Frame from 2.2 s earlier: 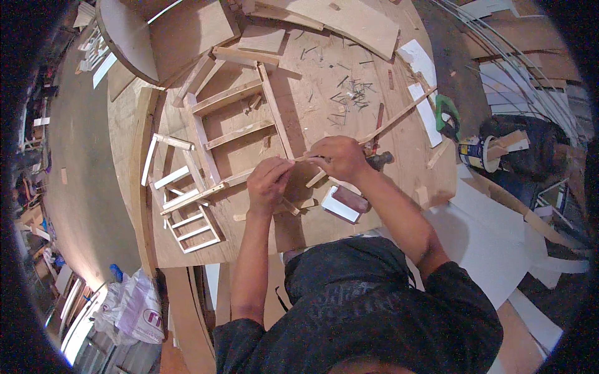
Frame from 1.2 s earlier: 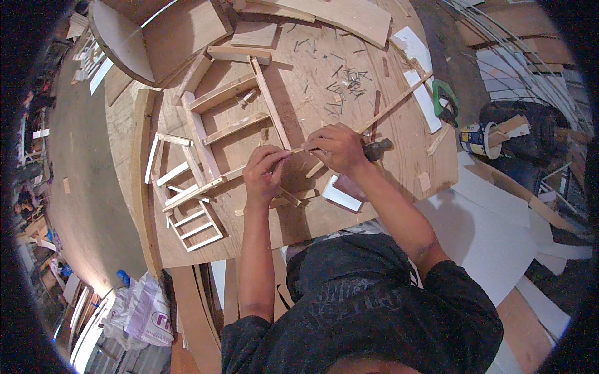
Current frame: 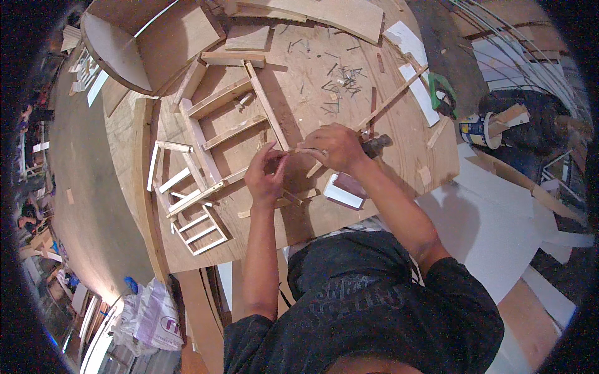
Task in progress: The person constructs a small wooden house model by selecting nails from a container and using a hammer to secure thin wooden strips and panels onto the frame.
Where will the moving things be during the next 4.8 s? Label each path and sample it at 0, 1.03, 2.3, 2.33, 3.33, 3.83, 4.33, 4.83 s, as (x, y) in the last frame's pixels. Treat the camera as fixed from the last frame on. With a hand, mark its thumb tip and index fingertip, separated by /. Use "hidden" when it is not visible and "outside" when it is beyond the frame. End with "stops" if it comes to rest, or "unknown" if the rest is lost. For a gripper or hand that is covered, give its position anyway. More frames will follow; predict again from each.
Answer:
claw hammer with wooden handle: (373, 147) (370, 153) (324, 163) (323, 163) (311, 167) (329, 163) (327, 163) (313, 170)
right hand: (307, 152)/(303, 146) (359, 161)/(367, 149) (320, 174)/(319, 177) (320, 173)/(319, 177) (314, 180)/(315, 175) (324, 175)/(322, 178) (320, 173)/(321, 177) (312, 184)/(316, 174)

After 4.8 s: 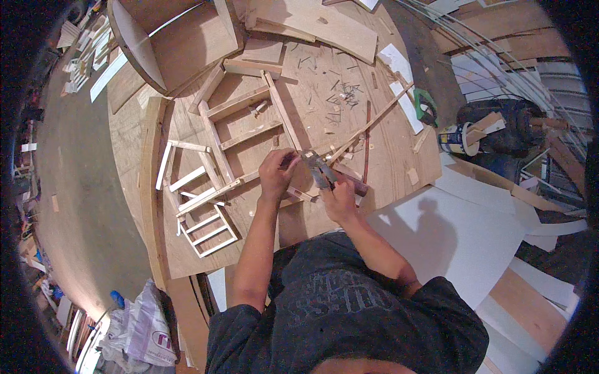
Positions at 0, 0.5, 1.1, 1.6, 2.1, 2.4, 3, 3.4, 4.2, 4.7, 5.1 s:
claw hammer with wooden handle: (320, 171) (320, 172) (321, 171) (313, 175) (327, 170) (316, 174) (319, 144) (317, 144) (318, 143) (317, 167) (319, 173)
right hand: (319, 183)/(321, 175) (322, 185)/(321, 176) (322, 181)/(322, 179) (316, 183)/(315, 172) (322, 185)/(325, 177) (317, 182)/(320, 175) (311, 156)/(323, 137) (310, 160)/(322, 140) (311, 157)/(320, 141) (314, 184)/(319, 168) (312, 181)/(317, 168)

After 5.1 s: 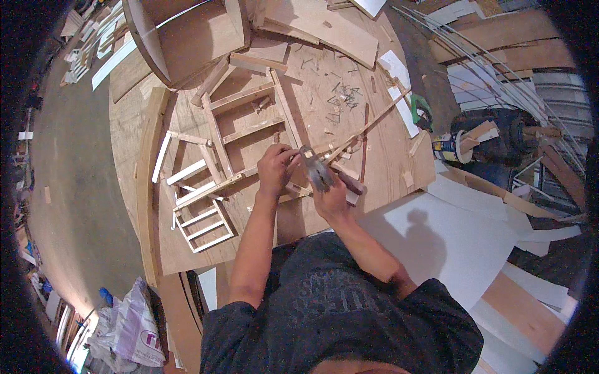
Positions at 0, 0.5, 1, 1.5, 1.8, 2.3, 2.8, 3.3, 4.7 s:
claw hammer with wooden handle: (317, 171) (317, 172) (319, 171) (310, 172) (312, 170) (313, 169) (310, 174) (311, 172) (319, 158)
right hand: (311, 179)/(315, 166) (308, 184)/(313, 163) (312, 178)/(315, 169) (310, 178)/(314, 170) (311, 178)/(315, 168) (310, 175)/(316, 171) (313, 174)/(317, 166) (315, 181)/(319, 165) (310, 165)/(315, 162)

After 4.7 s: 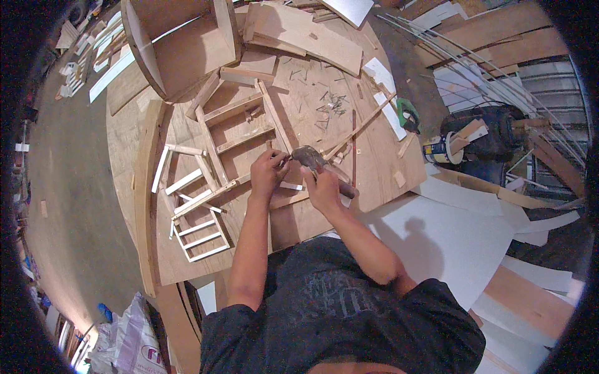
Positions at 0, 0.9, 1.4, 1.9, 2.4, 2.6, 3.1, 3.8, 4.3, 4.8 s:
claw hammer with wooden handle: (310, 160) (310, 166) (337, 184) (351, 171) (350, 162) (351, 162) (358, 162) stops
left hand: (287, 163)/(287, 157) (284, 160)/(286, 154) (284, 159)/(284, 152) (331, 182)/(332, 170) (340, 170)/(342, 161) (343, 165)/(345, 156) (335, 142)/(336, 131) (331, 137)/(329, 131) (328, 121)/(330, 112) (329, 136)/(333, 123)
right hand: (303, 171)/(308, 168) (300, 172)/(306, 165) (331, 191)/(335, 177) (350, 182)/(352, 165) (352, 176)/(350, 161) (355, 179)/(352, 163) (356, 147)/(354, 142) (347, 127)/(347, 123) (330, 108)/(331, 107) (333, 111)/(337, 108)

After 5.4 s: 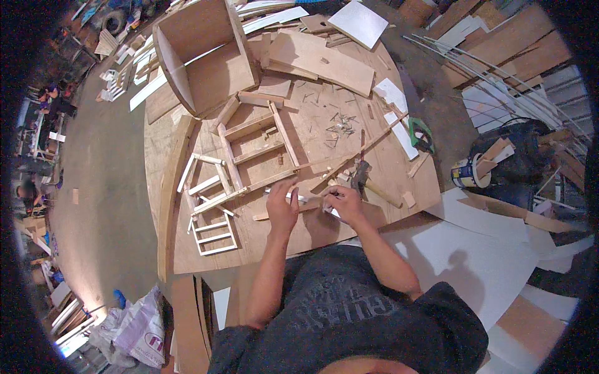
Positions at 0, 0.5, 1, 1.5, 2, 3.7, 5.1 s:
small metal nail: (325, 194) (313, 180) (298, 171) stops
left hand: (296, 188)/(294, 178) (294, 178)/(291, 170) stops
right hand: (325, 198)/(323, 194) (314, 182)/(313, 179) (301, 174)/(304, 169) (302, 173)/(304, 169) (304, 175)/(304, 170) (302, 177)/(302, 174) (371, 198)/(374, 184)

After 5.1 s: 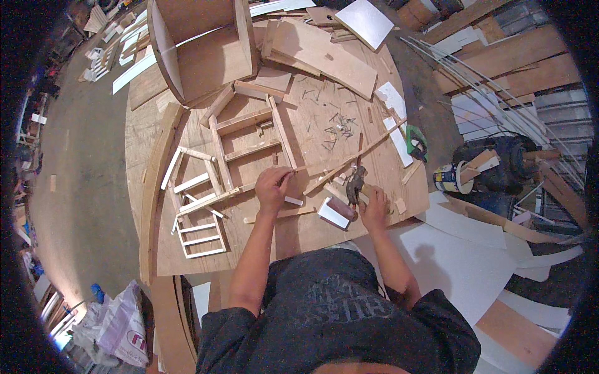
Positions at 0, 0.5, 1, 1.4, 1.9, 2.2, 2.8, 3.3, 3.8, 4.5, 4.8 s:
claw hammer with wooden handle: (360, 187) (351, 191) (309, 180) (310, 180) (311, 182) (316, 180) (314, 181) (312, 179) (309, 181) (317, 177) (321, 174)
right hand: (365, 201)/(369, 188) (344, 204)/(353, 201) (305, 192)/(313, 190) (303, 194)/(311, 185) (306, 194)/(312, 184) (308, 194)/(315, 187) (311, 194)/(314, 195) (309, 190)/(314, 188) (305, 193)/(313, 185) (312, 189)/(316, 182) (316, 184)/(317, 186)

